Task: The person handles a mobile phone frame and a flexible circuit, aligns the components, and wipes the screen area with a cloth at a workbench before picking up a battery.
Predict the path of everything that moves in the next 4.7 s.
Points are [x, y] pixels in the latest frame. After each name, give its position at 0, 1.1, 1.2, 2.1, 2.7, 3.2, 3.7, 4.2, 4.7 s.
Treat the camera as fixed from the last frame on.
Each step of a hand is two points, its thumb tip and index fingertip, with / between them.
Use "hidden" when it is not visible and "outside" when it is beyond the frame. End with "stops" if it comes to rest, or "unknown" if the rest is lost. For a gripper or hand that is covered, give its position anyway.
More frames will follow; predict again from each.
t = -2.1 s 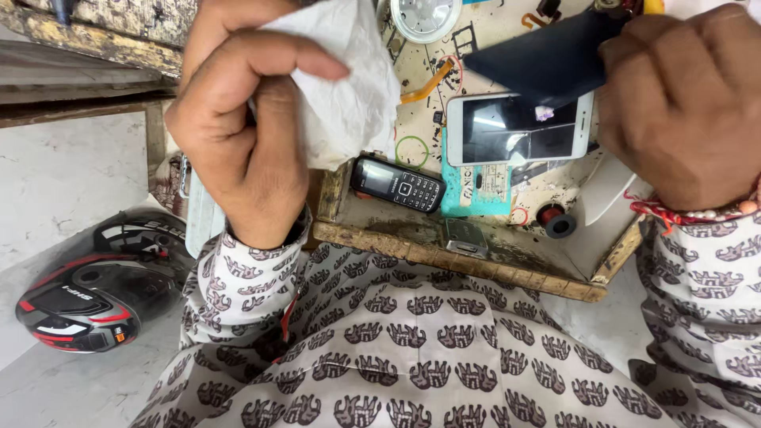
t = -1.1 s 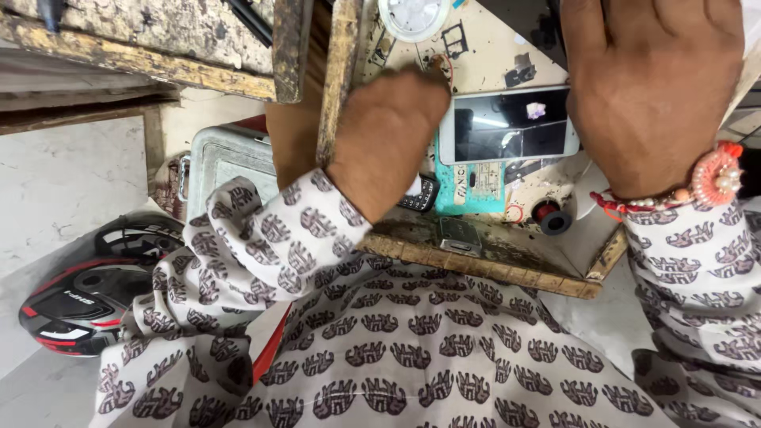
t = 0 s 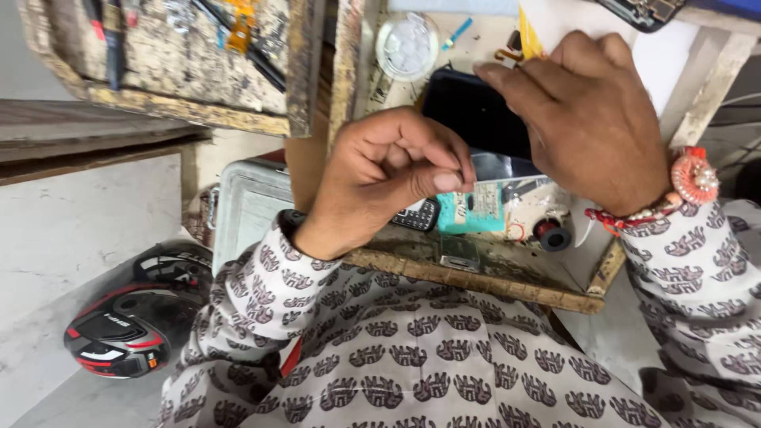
crumpled white tissue: [414, 205] [414, 205] [414, 205] [414, 205] [414, 205] [414, 205] [414, 205] [319, 146] [322, 210]
black phone screen panel: [476, 113] [459, 135] [459, 135] [459, 135] [459, 135] [459, 135] [459, 135] [459, 135] [449, 119]
white smartphone: [505, 168] [505, 168] [505, 168] [505, 168] [505, 168] [505, 168] [505, 168] [505, 168] [451, 158]
white paper sheets: [618, 42] [528, 75] stops
yellow packet: [529, 36] [443, 63] stops
tiny black side button: [461, 180] [454, 171] [461, 172] [480, 181] [474, 203] [471, 219] [509, 206] hidden hidden
left hand: [452, 176]/[443, 174] [437, 178]/[442, 167] [439, 181]/[442, 170] [466, 194]/[469, 175] [343, 128]/[346, 124] [460, 225]/[474, 219] [389, 186]/[392, 175] [295, 175]/[290, 207] [287, 216]/[298, 199]
right hand: [532, 99]/[492, 63] [482, 161]/[486, 126] [474, 198]/[489, 157] [486, 175]/[501, 162] [540, 144]/[532, 151] [466, 239]/[476, 209] [514, 198]/[525, 190] [496, 187]/[499, 184] [494, 155]/[448, 128]

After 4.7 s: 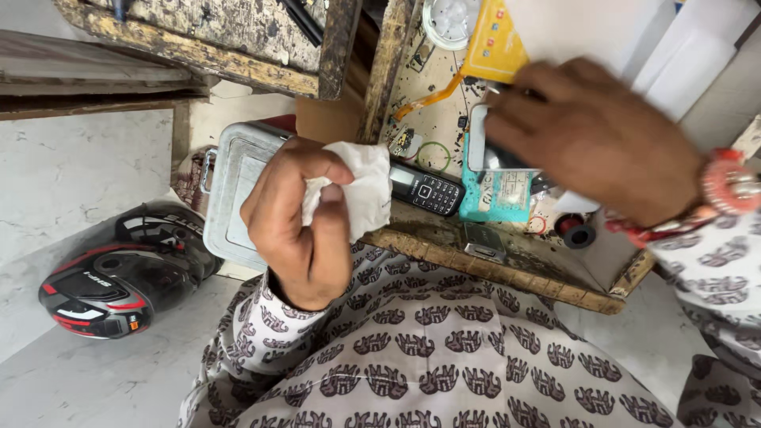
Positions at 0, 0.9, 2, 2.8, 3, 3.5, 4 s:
crumpled white tissue: [354, 188] [323, 91] [282, 94] [419, 104] [431, 156] [436, 212] [436, 212]
black phone screen panel: [505, 101] hidden hidden hidden [565, 125] stops
white smartphone: [499, 145] [537, 133] [544, 189] stops
white paper sheets: [630, 48] [631, 79] [646, 85] [652, 90] [650, 89] [648, 102] [656, 80]
yellow packet: [495, 45] [527, 30] [531, 45] stops
left hand: [319, 190]/[334, 173] [303, 149]/[261, 98] [300, 153]/[214, 104] [419, 161]/[408, 122] [452, 186]/[429, 177] [488, 135]/[505, 125] [561, 162]/[566, 145]
right hand: [539, 146]/[493, 112] [554, 197]/[505, 173] [538, 148]/[521, 134] [535, 121]/[539, 111] [561, 123]/[557, 108] [617, 132]/[607, 120] [613, 131]/[612, 112]

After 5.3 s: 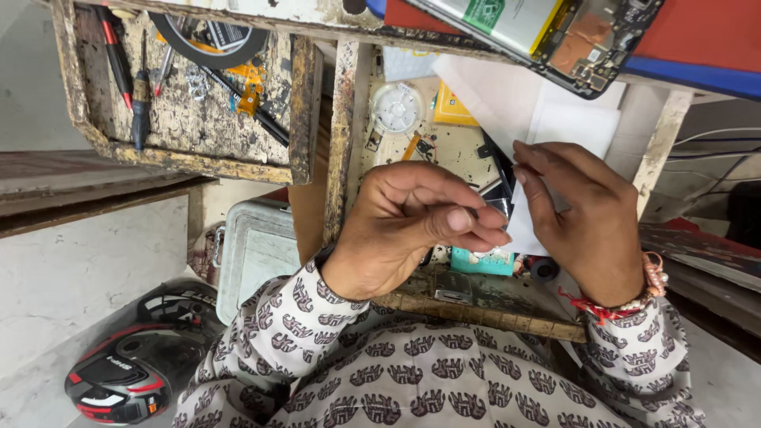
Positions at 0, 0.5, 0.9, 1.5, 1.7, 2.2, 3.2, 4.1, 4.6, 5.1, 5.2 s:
white paper sheets: [547, 119] [651, 140] stops
tiny black side button: [472, 214] [494, 202] [503, 197] [506, 215] [506, 224] [510, 213] [523, 195] [742, 157] [760, 120] outside outside
left hand: [462, 218]/[472, 207] [479, 205]/[481, 191] [489, 207]/[493, 191] [498, 218]/[500, 205] [500, 226]/[502, 216] [500, 218]/[501, 205] [502, 194]/[500, 176] outside outside outside [643, 16]/outside
right hand: [525, 171]/[521, 145] [713, 69]/[722, 60] [712, 58]/[740, 46] [508, 230]/[520, 213] [505, 237]/[518, 223] [507, 225]/[528, 206] [540, 197]/[550, 189] [759, 155]/[740, 157] outside outside outside

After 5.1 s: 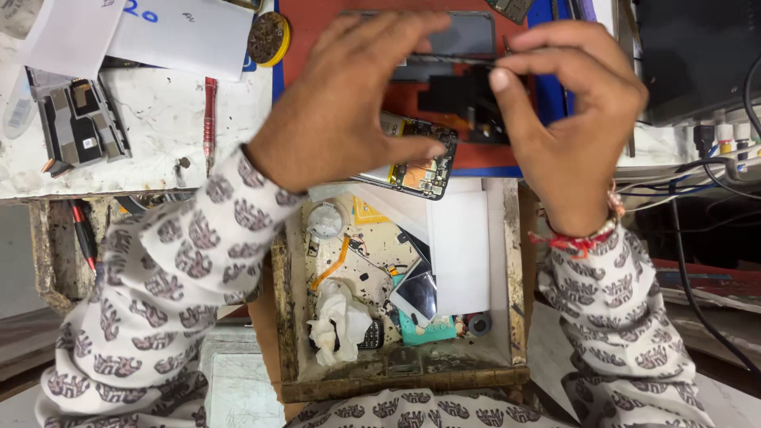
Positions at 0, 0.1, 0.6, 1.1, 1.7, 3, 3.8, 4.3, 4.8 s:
black phone frame: [440, 101] [448, 106] [454, 125] [449, 128] [447, 131] [430, 238] [400, 242] [402, 234] [405, 229]
tiny black side button: [493, 67] [486, 66] [482, 82] [479, 84] [468, 88] [489, 201] [451, 215] [447, 207] [443, 199]
left hand: [430, 149]/[446, 17] [440, 160]/[455, 24] [458, 180]/[470, 47] [459, 178]/[471, 51] [456, 177]/[460, 59] [438, 307]/[345, 163] [401, 293]/[416, 187] [412, 291]/[411, 175] [418, 289]/[411, 167]
right hand: [508, 76]/[510, 73] [501, 75]/[502, 70] [499, 90]/[497, 82] [495, 96]/[496, 86] [483, 93]/[484, 86] [499, 199]/[499, 180] [460, 216]/[454, 199] [463, 215]/[457, 193] [466, 212]/[450, 194]

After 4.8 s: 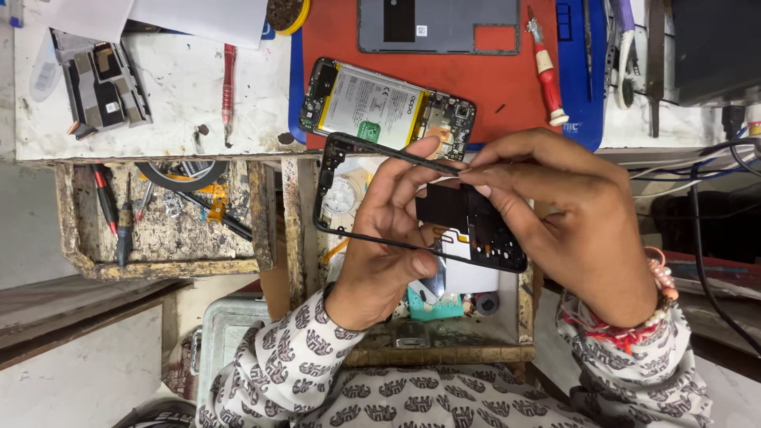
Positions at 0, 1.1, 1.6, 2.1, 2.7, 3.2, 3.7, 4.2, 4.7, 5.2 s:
black phone frame: [420, 204] [423, 203] [420, 204] [415, 205] [423, 203] [485, 195] [489, 226] [488, 227] [489, 229] [480, 228]
tiny black side button: [499, 108] [499, 108] [499, 108] [499, 108] [562, 144] [640, 189] [535, 184] [525, 185] [522, 189] [523, 192]
left hand: [431, 267]/[429, 140] [437, 254]/[431, 147] [429, 255]/[428, 147] [419, 252]/[422, 145] [432, 253]/[432, 137] [502, 305]/[501, 116] [520, 322]/[500, 165] [516, 317]/[497, 179] [514, 315]/[496, 188] [503, 309]/[492, 178]
right hand: [486, 189]/[469, 169] [489, 199]/[472, 179] [498, 147]/[486, 139] [482, 36]/[466, 35] [523, 106]/[516, 105] [665, 190]/[679, 184] [551, 186]/[561, 169] [536, 192]/[547, 178] [532, 198]/[536, 176] [539, 196]/[545, 174]

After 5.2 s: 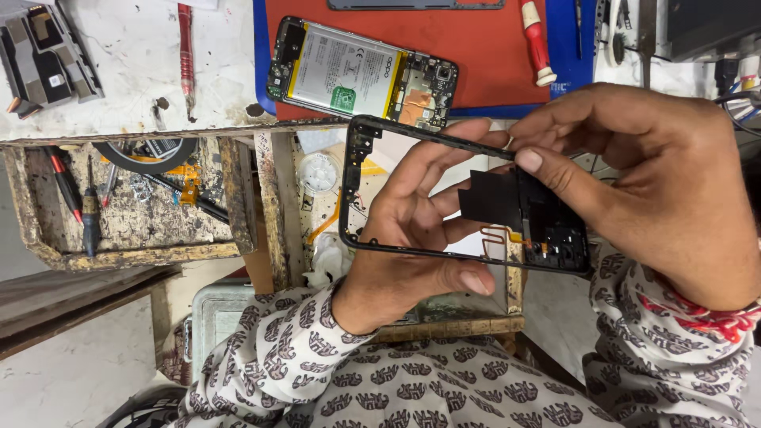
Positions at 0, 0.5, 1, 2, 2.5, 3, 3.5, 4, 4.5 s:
black phone frame: [466, 196] [467, 197] [453, 194] [452, 196] [442, 198] [443, 195] [444, 190] [445, 188] [481, 205]
left hand: [490, 283]/[478, 140] [494, 286]/[477, 148] [469, 277]/[462, 133] [460, 275]/[460, 134] [447, 287]/[456, 121] [450, 279]/[452, 128] [444, 271]/[451, 119] [449, 266]/[446, 129] [459, 291]/[437, 130]
right hand: [530, 158]/[537, 133] [517, 149]/[522, 132] [534, 139]/[527, 120] [525, 144]/[524, 124] [563, 204]/[524, 152] [493, 280]/[504, 150] [480, 269]/[512, 147] [481, 269]/[521, 140] [551, 244]/[566, 98]

